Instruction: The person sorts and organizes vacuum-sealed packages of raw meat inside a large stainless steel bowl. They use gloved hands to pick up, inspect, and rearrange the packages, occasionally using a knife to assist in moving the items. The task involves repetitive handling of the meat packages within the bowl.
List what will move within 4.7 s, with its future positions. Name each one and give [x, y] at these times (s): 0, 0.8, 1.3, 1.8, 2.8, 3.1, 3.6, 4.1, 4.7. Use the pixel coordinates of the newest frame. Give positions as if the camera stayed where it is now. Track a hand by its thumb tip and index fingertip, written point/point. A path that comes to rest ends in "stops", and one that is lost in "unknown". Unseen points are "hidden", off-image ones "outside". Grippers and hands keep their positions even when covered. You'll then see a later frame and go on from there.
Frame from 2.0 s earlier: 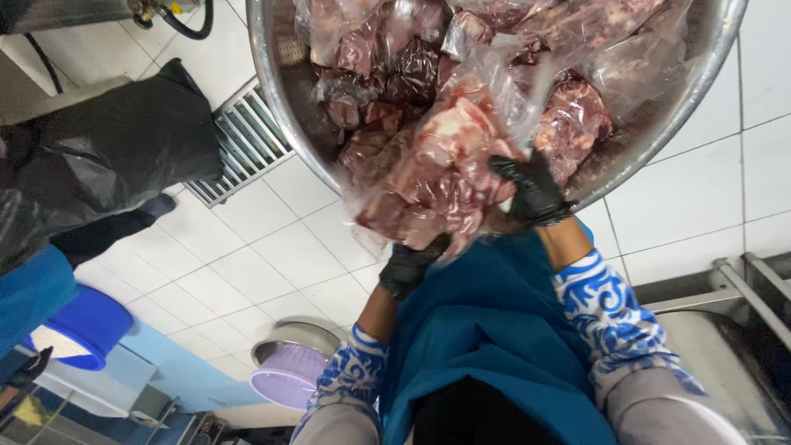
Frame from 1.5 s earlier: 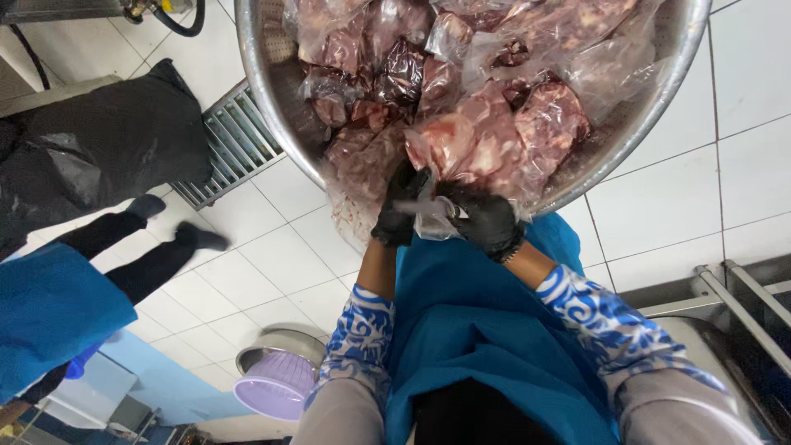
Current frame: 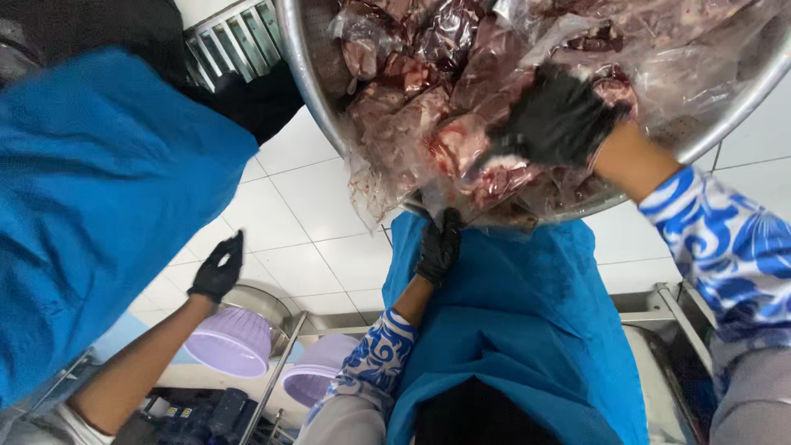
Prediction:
small knife: [482, 161] [456, 135] [498, 134] [538, 133] [630, 132] [593, 172] [567, 160] [580, 174] [672, 83]
large pink meat package: [492, 142] [514, 128] [526, 135] [532, 133] [670, 104] [668, 114] stops
long dark red meat package: [447, 31] [447, 31] [447, 31] [447, 31] [447, 31] [447, 31] [488, 13] [518, 18] [511, 102]
left hand: [455, 221]/[460, 220] [468, 227]/[473, 235] [472, 203]/[479, 195] [463, 202]/[456, 181] [557, 180]/[557, 162] [483, 44]/[472, 25] [487, 39]/[469, 18] [516, 59]/outside [475, 158]/[467, 131]
right hand: [508, 141]/[500, 127] [462, 185]/[481, 119] [485, 189]/[506, 138] [552, 160]/[558, 147] [626, 158]/[658, 131] [595, 191]/[624, 156] [574, 192]/[583, 165] [577, 186]/[586, 161] [601, 112]/[595, 120]

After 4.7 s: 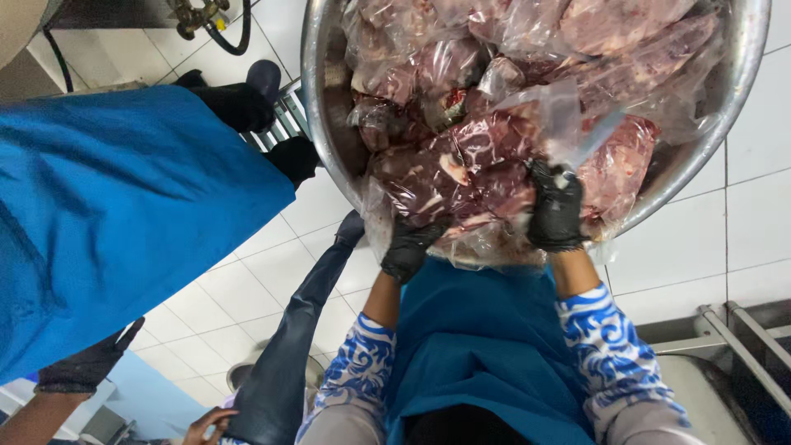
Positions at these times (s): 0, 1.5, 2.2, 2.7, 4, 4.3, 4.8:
small knife: [590, 143] hidden [425, 208] [480, 232] [485, 181] stops
long dark red meat package: [463, 167] [498, 153] [453, 170] [524, 173] [510, 147] stops
marbled red meat package: [388, 72] [388, 72] [388, 72] [388, 72] [388, 72] [387, 73] [367, 85]
left hand: [441, 215]/[433, 192] [462, 205]/[468, 186] [430, 224]/[415, 210] [468, 280]/[462, 269] [387, 91]/[376, 86] [393, 83]/[384, 77] [371, 89]/[365, 78]
right hand: [537, 171]/[535, 177] [574, 128]/[580, 105] [449, 227]/[450, 185] [515, 237]/[506, 200] [507, 205]/[503, 157] stops

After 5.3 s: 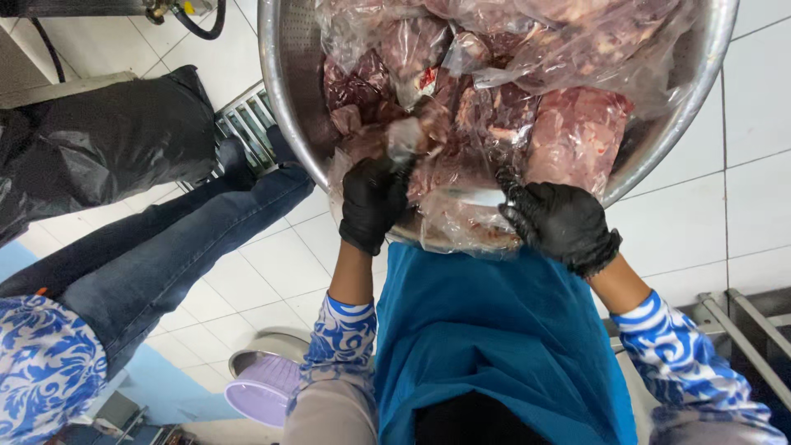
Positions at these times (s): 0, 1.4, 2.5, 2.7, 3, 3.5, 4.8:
small knife: [478, 197] [488, 153] [475, 219] [479, 212] [486, 209] [484, 205] [500, 157]
marbled red meat package: [395, 138] [438, 156] [534, 172] stops
small dark red meat package: [356, 83] [356, 83] [356, 83] [356, 83] [356, 83] [362, 94] [424, 177]
left hand: [407, 169]/[406, 163] [405, 196]/[410, 191] [373, 148]/[354, 129] [385, 182]/[373, 161] [376, 160]/[345, 139] [373, 112]/[357, 99] [418, 227]/[394, 179]
right hand: [508, 211]/[502, 170] [495, 172]/[500, 141] [508, 232]/[487, 201] [512, 233]/[497, 187] [513, 232]/[498, 188] [510, 230]/[497, 187] [461, 204]/[458, 182]

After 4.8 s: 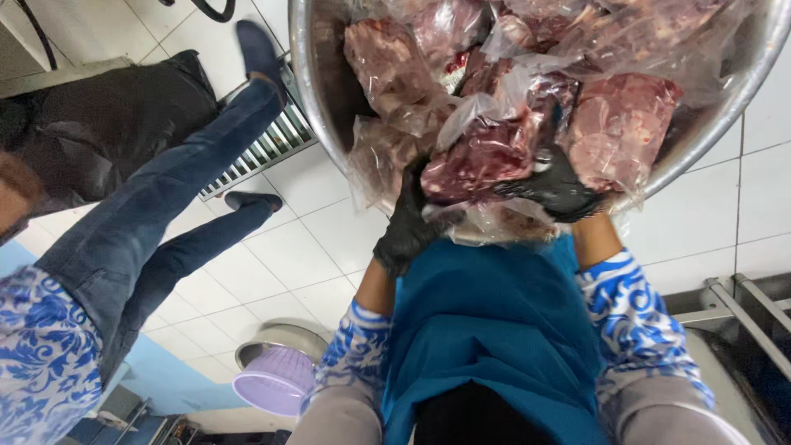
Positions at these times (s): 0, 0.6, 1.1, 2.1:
small knife: [545, 136] [532, 127] [586, 144] hidden
small dark red meat package: [482, 156] [527, 140] [529, 135] [519, 159]
left hand: [458, 212]/[432, 161] [508, 156]/[496, 133] [491, 149]/[495, 129] [496, 224]/[506, 219]
right hand: [501, 187]/[496, 164] [544, 128]/[547, 118] [607, 165]/[622, 141] [540, 211]/[562, 166]

